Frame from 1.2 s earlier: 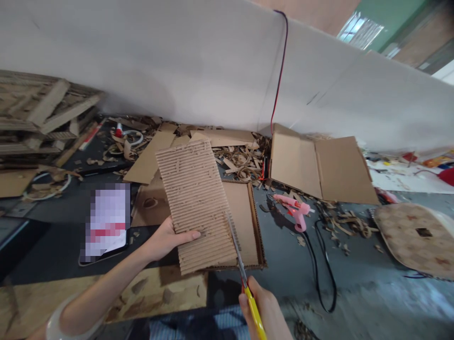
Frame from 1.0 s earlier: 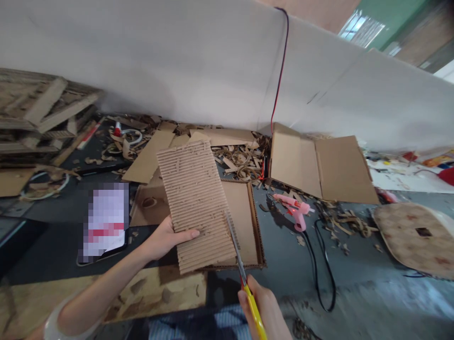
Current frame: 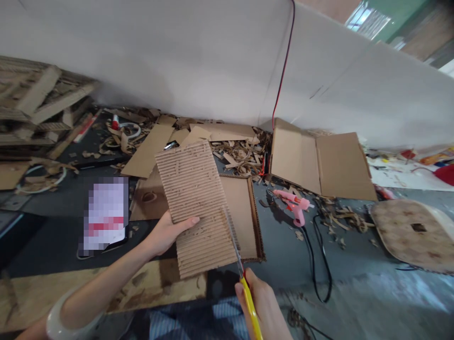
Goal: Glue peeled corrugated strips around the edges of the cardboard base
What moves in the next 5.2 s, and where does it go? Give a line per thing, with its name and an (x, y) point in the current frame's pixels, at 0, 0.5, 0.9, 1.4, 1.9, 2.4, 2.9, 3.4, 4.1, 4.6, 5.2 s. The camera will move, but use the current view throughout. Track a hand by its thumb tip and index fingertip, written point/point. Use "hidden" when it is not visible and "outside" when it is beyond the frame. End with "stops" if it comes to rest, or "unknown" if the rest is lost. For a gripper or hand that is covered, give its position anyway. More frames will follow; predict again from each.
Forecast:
corrugated cardboard sheet: (197, 208) (197, 210) (200, 213) (197, 213) (199, 220) (197, 225) (210, 243) (211, 244) (218, 261) (222, 273) (201, 216)
scissors with yellow and red handles: (242, 274) (242, 275) (242, 274) (241, 274) (242, 271) (240, 272) (251, 278) (252, 279) (253, 275) (255, 278) (260, 301)
left hand: (199, 218)/(196, 211) (200, 220)/(197, 214) (202, 223)/(200, 216) (198, 214)/(197, 209) (200, 218)/(199, 211) (192, 205)/(191, 204) (207, 217)/(204, 212) (206, 215)/(205, 212) (213, 227)/(211, 222) (218, 238)/(215, 231) (199, 195)/(195, 191)
right hand: (235, 280)/(237, 292) (234, 283)/(237, 292) (234, 277)/(229, 280) (233, 281)/(233, 288) (232, 274)/(227, 268) (231, 279)/(230, 280) (244, 294)/(234, 285) (238, 284)/(234, 291) (239, 279)/(232, 275) (241, 285)/(235, 280) (245, 290)/(247, 305)

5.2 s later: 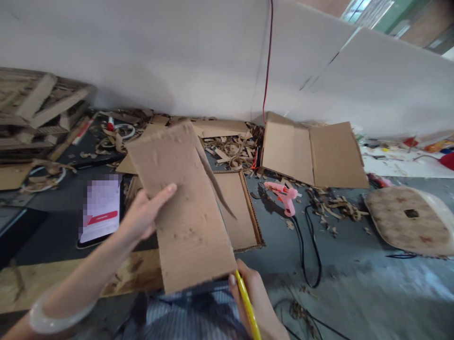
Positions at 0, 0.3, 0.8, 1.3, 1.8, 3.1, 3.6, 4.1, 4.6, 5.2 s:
corrugated cardboard sheet: (183, 206) (193, 136) (223, 150) (227, 154) (231, 156) (231, 156) (232, 157) (230, 158) (234, 151) (242, 166)
scissors with yellow and red handles: (241, 283) (279, 257) (281, 253) (280, 248) (281, 248) (281, 248) (279, 247) (277, 247) (280, 239) (272, 232)
left hand: (179, 185)/(179, 183) (192, 128)/(196, 129) (230, 147)/(225, 140) (234, 155)/(234, 144) (237, 156)/(244, 143) (240, 156)/(240, 145) (239, 158)/(243, 146) (238, 157)/(250, 139) (241, 148)/(252, 128) (250, 163)/(260, 150)
right hand: (226, 273)/(230, 287) (270, 260)/(271, 278) (275, 253)/(278, 271) (273, 250)/(278, 270) (274, 249)/(278, 269) (274, 248)/(278, 269) (273, 250)/(275, 269) (269, 254)/(271, 267) (273, 247)/(269, 251) (272, 236)/(269, 253)

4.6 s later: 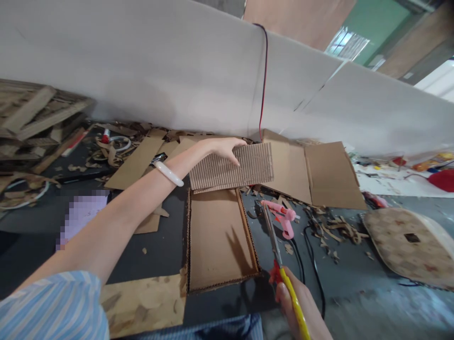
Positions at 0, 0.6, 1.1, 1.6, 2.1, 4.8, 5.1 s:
corrugated cardboard sheet: (231, 168) (239, 185) (239, 190) (238, 189) (185, 153) (165, 161) (165, 161)
scissors with yellow and red handles: (279, 267) (272, 261) (272, 260) (268, 259) (290, 273) (281, 255) (281, 255)
thin cardboard strip: hidden hidden hidden hidden (228, 220) (207, 209) (207, 208)
left hand: (238, 166)/(250, 146) (247, 182)/(258, 168) (247, 187)/(259, 173) (245, 187)/(256, 173) (198, 147)/(197, 130) (185, 211)/(186, 212) (185, 211)/(186, 211)
right hand: (272, 278)/(269, 281) (271, 267)/(269, 286) (268, 262)/(270, 284) (263, 265)/(266, 281) (284, 283)/(292, 284) unknown

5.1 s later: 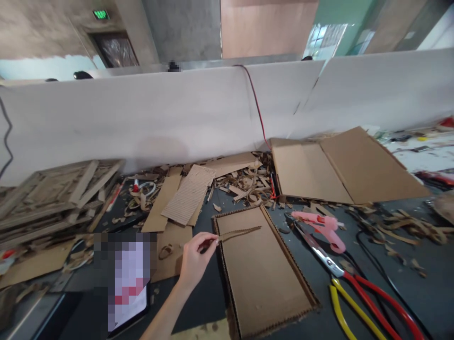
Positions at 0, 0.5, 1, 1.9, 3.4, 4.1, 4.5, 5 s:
thin cardboard strip: (238, 232) (238, 228) (246, 234) (245, 241) (211, 225) stops
left hand: (217, 241)/(218, 240) (219, 242)/(219, 236) (221, 246)/(221, 236) (222, 249)/(221, 241) (215, 243)/(214, 235) (219, 244)/(216, 239) stops

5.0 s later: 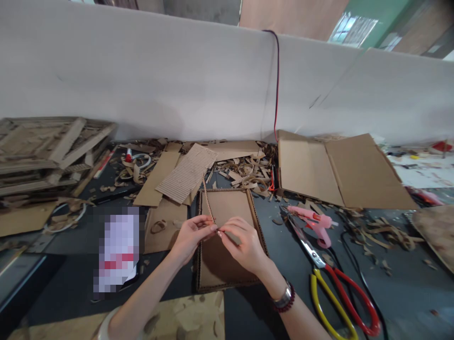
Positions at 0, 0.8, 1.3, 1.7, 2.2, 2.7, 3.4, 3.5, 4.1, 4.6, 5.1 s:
left hand: (218, 226)/(214, 221) (217, 227)/(214, 222) (218, 228)/(214, 223) (218, 228)/(214, 221) (218, 229)/(214, 223) (219, 229)/(214, 221) (218, 230)/(221, 233) (218, 231)/(221, 235) (215, 233)/(219, 239) (216, 233)/(222, 234) (216, 235)/(224, 234)

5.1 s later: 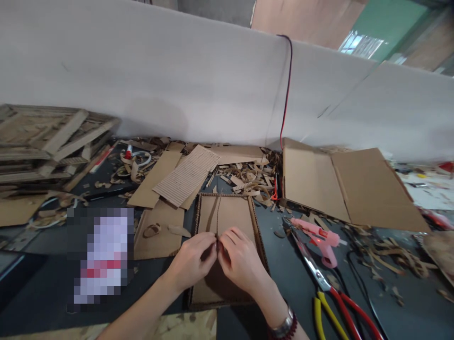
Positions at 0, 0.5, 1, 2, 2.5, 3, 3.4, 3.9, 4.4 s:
thin cardboard strip: (218, 219) (217, 221) (217, 221) (218, 228) (216, 234) (215, 237) stops
left hand: (214, 245)/(222, 245) (214, 245)/(222, 245) (214, 244)/(221, 246) (215, 244)/(218, 248) (218, 244)/(216, 256) (219, 246)/(218, 258) (217, 245)/(215, 258) (221, 246)/(217, 258) (222, 248)/(219, 263)
right hand: (222, 246)/(219, 253) (221, 245)/(220, 253) (223, 243)/(218, 244) (225, 246)/(220, 247) (227, 243)/(222, 245) (226, 243)/(223, 245) (226, 242)/(223, 242) (225, 243)/(219, 244) (227, 239)/(223, 241)

